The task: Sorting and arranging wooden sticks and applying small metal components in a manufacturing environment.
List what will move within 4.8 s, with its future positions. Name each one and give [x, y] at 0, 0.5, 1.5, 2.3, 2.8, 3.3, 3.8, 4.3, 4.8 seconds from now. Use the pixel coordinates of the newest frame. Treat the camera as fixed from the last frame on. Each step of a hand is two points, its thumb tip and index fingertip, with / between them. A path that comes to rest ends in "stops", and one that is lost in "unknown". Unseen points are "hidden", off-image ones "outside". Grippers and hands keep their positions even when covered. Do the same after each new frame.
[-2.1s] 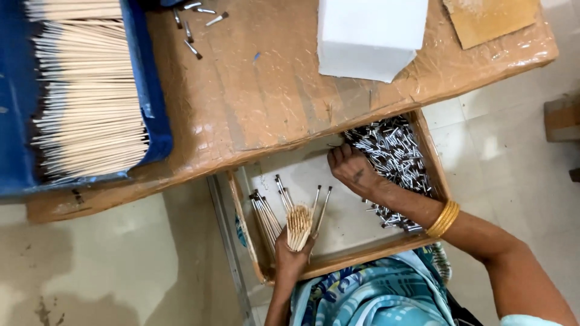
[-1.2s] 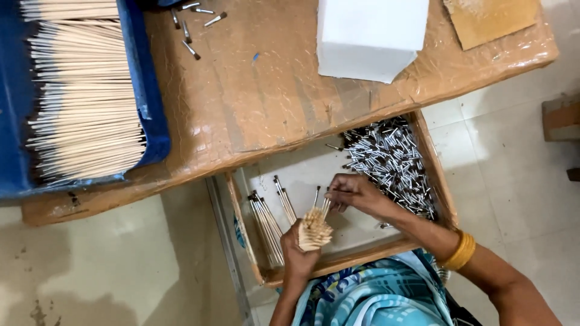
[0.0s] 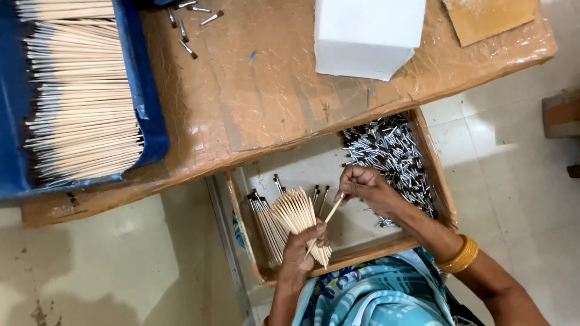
bundle of wooden sticks: [300, 222] [299, 222] [283, 221] [289, 218] [292, 227] [287, 222] [303, 225] [291, 221] [292, 217]
thin wooden brush stick: hidden hidden hidden hidden hidden [308, 221] [325, 211] [324, 223] [324, 223]
left hand: [320, 229]/[320, 224] [321, 228]/[320, 224] [304, 228]/[299, 222] [315, 225]/[311, 219] [307, 233]/[299, 222] [308, 225]/[304, 218] [322, 228]/[317, 222] [310, 233]/[307, 226] [312, 220]/[310, 214]
right hand: [345, 186]/[344, 189] [346, 191]/[346, 193] [340, 152]/[343, 146] [331, 189]/[329, 194] [337, 164]/[334, 155] [331, 175]/[330, 175] [333, 190]/[332, 194] [338, 155]/[334, 145] [335, 174]/[331, 176]

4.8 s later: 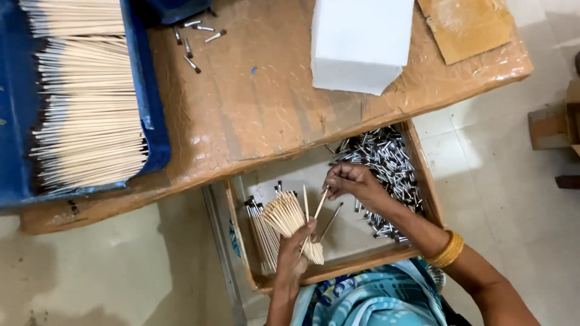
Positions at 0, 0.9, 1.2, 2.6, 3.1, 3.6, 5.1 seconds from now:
bundle of wooden sticks: [290, 223] [298, 236] [283, 230] [320, 248] [286, 237] [286, 231] hidden
left hand: [310, 226]/[308, 220] [306, 245]/[300, 230] [303, 239]/[293, 229] [322, 246]/[312, 236] [303, 246]/[297, 241] [306, 232]/[300, 222] unknown
right hand: [332, 180]/[329, 182] [325, 171]/[331, 166] [324, 166]/[322, 163] [329, 198]/[329, 200] [341, 159]/[331, 147] [349, 173]/[340, 161] [341, 177]/[342, 181]

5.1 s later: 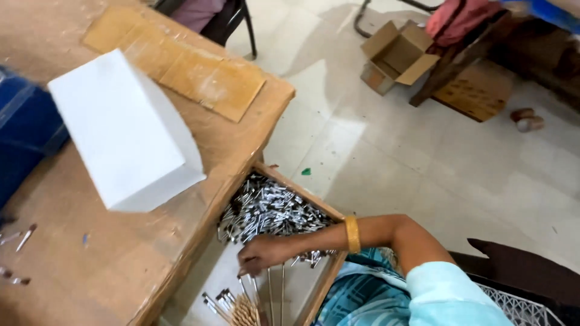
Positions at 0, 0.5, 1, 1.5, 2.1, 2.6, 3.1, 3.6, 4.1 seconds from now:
thin wooden brush stick: hidden hidden hidden hidden hidden hidden [255, 324] [252, 309] [259, 311]
right hand: [241, 271]/[247, 271] [240, 247]/[238, 242] [237, 277]/[237, 278] [237, 275]/[237, 278] [243, 284]/[246, 284] [223, 281]/[216, 275] [235, 286]/[237, 288] [241, 292]/[245, 294] [229, 262]/[220, 258]

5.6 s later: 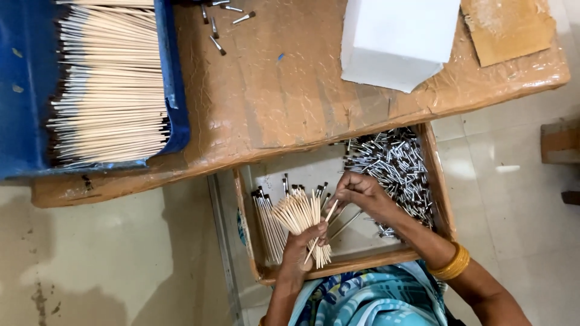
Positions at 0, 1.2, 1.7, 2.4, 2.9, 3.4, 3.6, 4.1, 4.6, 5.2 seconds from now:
bundle of wooden sticks: [302, 222] [295, 217] [301, 222] [302, 222] [287, 221] [291, 221] [293, 221] [316, 237] [289, 225] [300, 218]
thin wooden brush stick: hidden hidden [327, 220] [332, 219] [318, 205] [318, 205] [318, 205] hidden hidden hidden
thin wooden brush stick: hidden hidden hidden hidden hidden [319, 225] [327, 224] [332, 213] [352, 245] [352, 245]
left hand: [322, 225]/[322, 219] [319, 227]/[315, 219] [324, 228]/[323, 222] [326, 229]/[325, 225] [304, 227]/[300, 221] [312, 225]/[314, 218] [316, 227]/[316, 219] [319, 241]/[312, 222] [311, 232]/[305, 225] [323, 224]/[319, 219]
right hand: [341, 188]/[340, 192] [351, 171]/[350, 170] [346, 184]/[343, 188] [341, 194]/[342, 197] [326, 155]/[314, 141] [339, 183]/[335, 186] [341, 183]/[338, 187] [343, 175]/[336, 172] [351, 149]/[346, 137] [338, 189]/[337, 192]

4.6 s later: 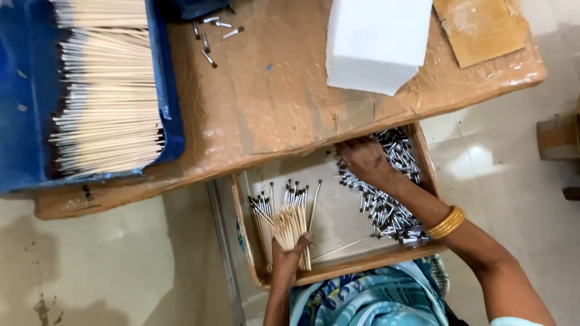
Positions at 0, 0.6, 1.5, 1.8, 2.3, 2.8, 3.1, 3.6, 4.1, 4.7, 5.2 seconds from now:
bundle of wooden sticks: [287, 229] [297, 222] [287, 228] [293, 223] [325, 238] [289, 229] [291, 227] [294, 226] [300, 231] [287, 226] [319, 239]
thin wooden brush stick: hidden hidden [309, 222] [319, 220] [326, 210] [321, 219] hidden hidden hidden hidden hidden
thin wooden brush stick: hidden hidden hidden hidden hidden hidden [313, 225] [320, 226] [317, 211] hidden hidden
thin wooden brush stick: hidden hidden hidden hidden hidden hidden hidden hidden hidden [312, 222] [324, 212]
left hand: [309, 235]/[303, 229] [320, 227]/[316, 223] [306, 231]/[305, 226] [314, 225]/[317, 223] [326, 237]/[318, 225] [308, 234]/[303, 226] [312, 231]/[312, 223] [316, 232]/[316, 225] [309, 237]/[304, 224] [308, 228]/[308, 221] [320, 241]/[315, 226]
right hand: [345, 152]/[339, 141] [333, 192]/[333, 195] [342, 155]/[341, 143] [334, 185]/[332, 187] [329, 193]/[331, 197] [328, 168]/[325, 162] [328, 190]/[325, 188] [335, 191]/[335, 193] [322, 184]/[323, 187] [327, 184]/[324, 186] [330, 193]/[331, 198]

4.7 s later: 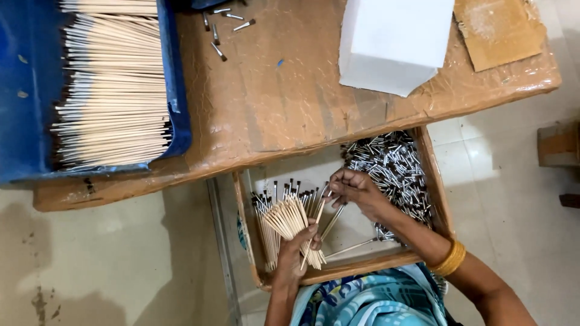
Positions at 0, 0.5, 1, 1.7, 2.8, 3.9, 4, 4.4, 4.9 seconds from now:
bundle of wooden sticks: [291, 225] [324, 240] [291, 230] [301, 222] [292, 233] [321, 238] [306, 235] [293, 228] [302, 222]
thin wooden brush stick: [316, 223] [328, 213] [330, 227] hidden hidden hidden hidden hidden hidden
left hand: [312, 229]/[313, 222] [324, 242]/[320, 226] [310, 238]/[306, 230] [321, 225]/[323, 220] [308, 240]/[304, 233] [323, 243]/[315, 226] [314, 243]/[307, 226] [315, 230]/[306, 222] [323, 225]/[323, 220]
right hand: [334, 185]/[331, 187] [336, 194]/[337, 199] [360, 154]/[348, 145] [349, 184]/[344, 184] [338, 155]/[330, 141] [335, 189]/[332, 196] [344, 165]/[342, 156] [343, 161]/[338, 147] [346, 180]/[341, 183]

